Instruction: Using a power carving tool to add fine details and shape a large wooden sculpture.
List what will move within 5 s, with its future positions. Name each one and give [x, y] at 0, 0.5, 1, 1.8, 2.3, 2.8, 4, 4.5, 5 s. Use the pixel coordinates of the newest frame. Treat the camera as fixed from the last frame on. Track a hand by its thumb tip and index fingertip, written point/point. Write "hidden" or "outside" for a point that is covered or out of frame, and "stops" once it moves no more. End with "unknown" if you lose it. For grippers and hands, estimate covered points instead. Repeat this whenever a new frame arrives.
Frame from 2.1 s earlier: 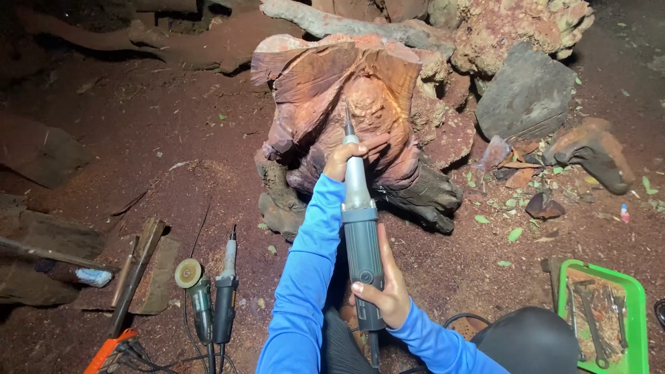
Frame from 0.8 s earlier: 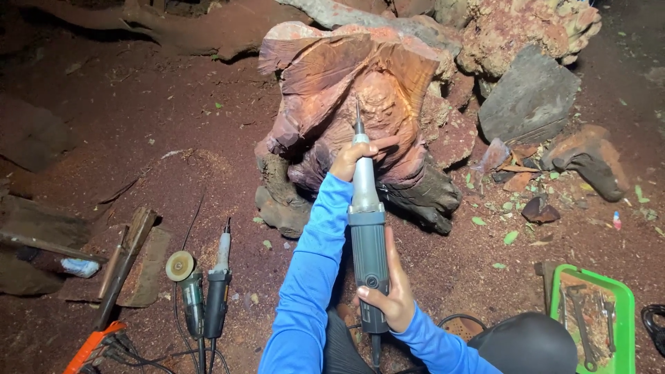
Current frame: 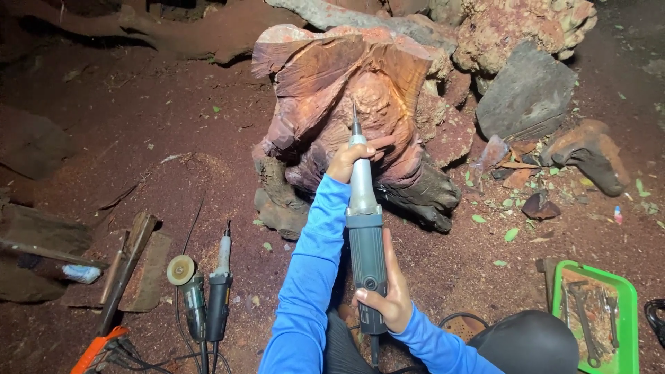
teal and silver die grinder: [364, 229] [365, 229] [365, 224] [384, 246] [378, 242] [355, 230] [349, 221] [352, 224] [358, 278]
left hand: [369, 152]/[385, 146] [368, 155]/[385, 144] [367, 149]/[375, 147] [369, 178]/[372, 169] [370, 169]/[370, 166] [360, 160]/[376, 147] [365, 154]/[379, 145] [363, 158]/[379, 145] [350, 213]/[354, 207]
right hand: [362, 293]/[388, 228] [361, 293]/[388, 229] [363, 289]/[388, 223] [406, 315]/[403, 243] [393, 294]/[393, 234] [359, 275]/[348, 261] [345, 266]/[332, 250] [349, 266]/[338, 252] [376, 332]/[366, 282]

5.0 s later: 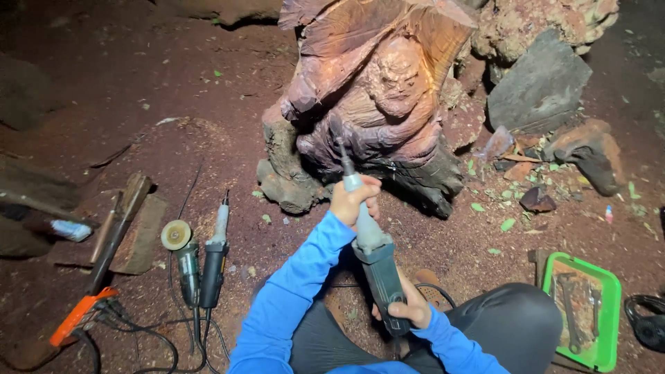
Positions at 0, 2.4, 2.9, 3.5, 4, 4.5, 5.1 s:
teal and silver die grinder: [375, 256] [360, 251] [351, 253] [562, 203] [527, 233] [510, 235] [509, 231]
left hand: [373, 190]/[376, 185] [320, 194]/[320, 188] [288, 191]/[292, 184] [491, 219]/[467, 166] unknown
right hand: [390, 309]/[379, 262] [481, 284]/[495, 242] [426, 318]/[407, 277] [525, 241]/[541, 213] [505, 243]/[530, 234] [497, 251]/[527, 234] [497, 252]/[518, 250]

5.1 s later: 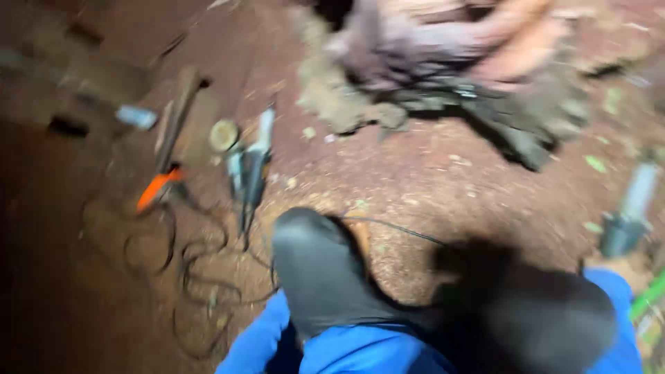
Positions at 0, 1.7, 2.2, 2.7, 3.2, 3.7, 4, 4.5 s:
teal and silver die grinder: [625, 229] [637, 331] stops
black die grinder with orange label: [259, 158] hidden [404, 150] [391, 157] [388, 125] [365, 117] [349, 130] [346, 160]
left hand: [297, 255]/[294, 256] [178, 183]/[144, 172] [333, 141]/[363, 109] [371, 126]/[372, 113] [341, 112]/[332, 110] [325, 102]/[323, 107] [319, 106]/[314, 100] [322, 127]/[327, 121]

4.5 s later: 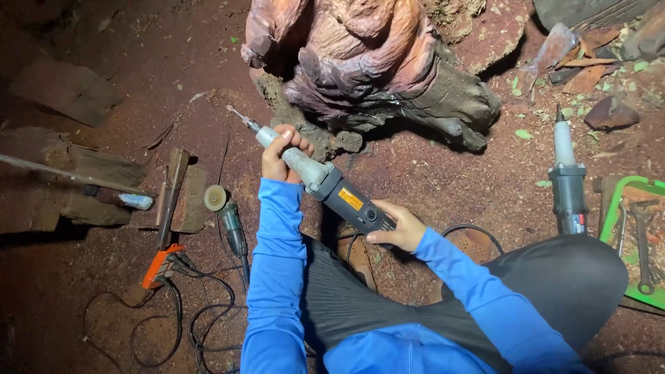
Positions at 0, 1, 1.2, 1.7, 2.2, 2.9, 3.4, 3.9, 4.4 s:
black die grinder with orange label: [327, 184] [416, 184] [446, 160] [436, 140] stops
left hand: [285, 130]/[288, 127] [397, 118]/[393, 119] [402, 101]/[412, 102] [390, 95]/[395, 105] [390, 94]/[393, 101] [390, 101]/[393, 108] stops
right hand: [367, 242]/[364, 205] [448, 257]/[454, 196] [477, 231]/[480, 175] [485, 203]/[476, 152] [483, 199]/[475, 147] stops

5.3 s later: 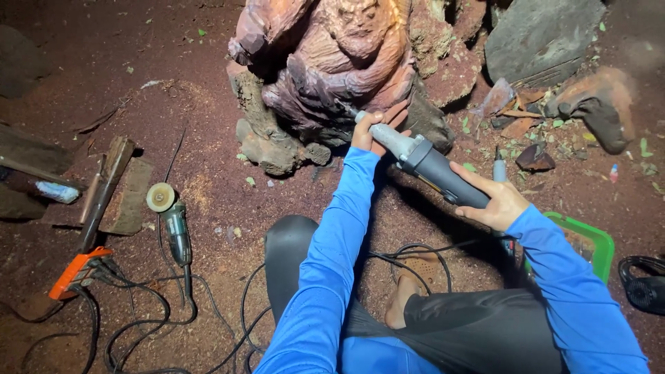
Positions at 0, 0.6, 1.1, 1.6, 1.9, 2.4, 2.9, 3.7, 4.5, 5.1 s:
black die grinder with orange label: [417, 155] [419, 157] [420, 160] [418, 160] [410, 151] [398, 154] [401, 162] stops
left hand: [380, 112]/[380, 123] [382, 112]/[394, 108] [382, 114]/[398, 100] [382, 110]/[383, 116] [375, 102]/[375, 111] [376, 101]/[374, 101] [394, 100]/[380, 101] [395, 104]/[381, 107] [390, 108]/[380, 109] [398, 105]/[384, 106]
right hand: [457, 216]/[453, 167] [457, 218]/[454, 165] [459, 218]/[455, 167] [455, 219]/[454, 168] [439, 212]/[441, 161] [419, 218]/[428, 168] [413, 225]/[428, 178] [414, 224]/[430, 179] [416, 229]/[433, 184] [414, 230]/[432, 185]

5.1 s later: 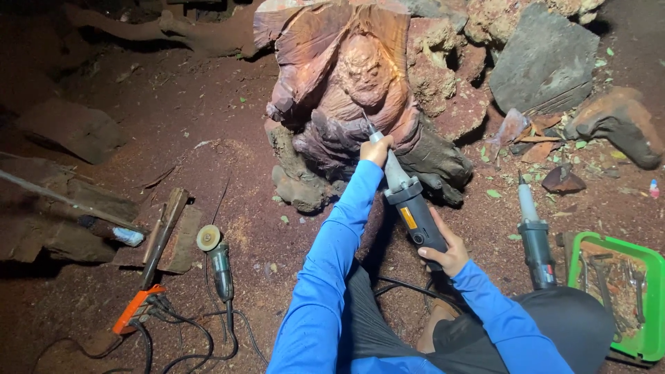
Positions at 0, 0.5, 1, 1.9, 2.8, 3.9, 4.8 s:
black die grinder with orange label: [404, 192] [398, 193] [399, 195] [389, 194] [387, 195] stops
left hand: [394, 141]/[384, 143] [386, 144]/[383, 140] [387, 143]/[384, 141] [373, 147]/[377, 143] stops
right hand: [418, 253]/[431, 209] [415, 250]/[426, 208] [414, 249]/[425, 206] [406, 249]/[417, 206] [392, 248]/[408, 200] stops

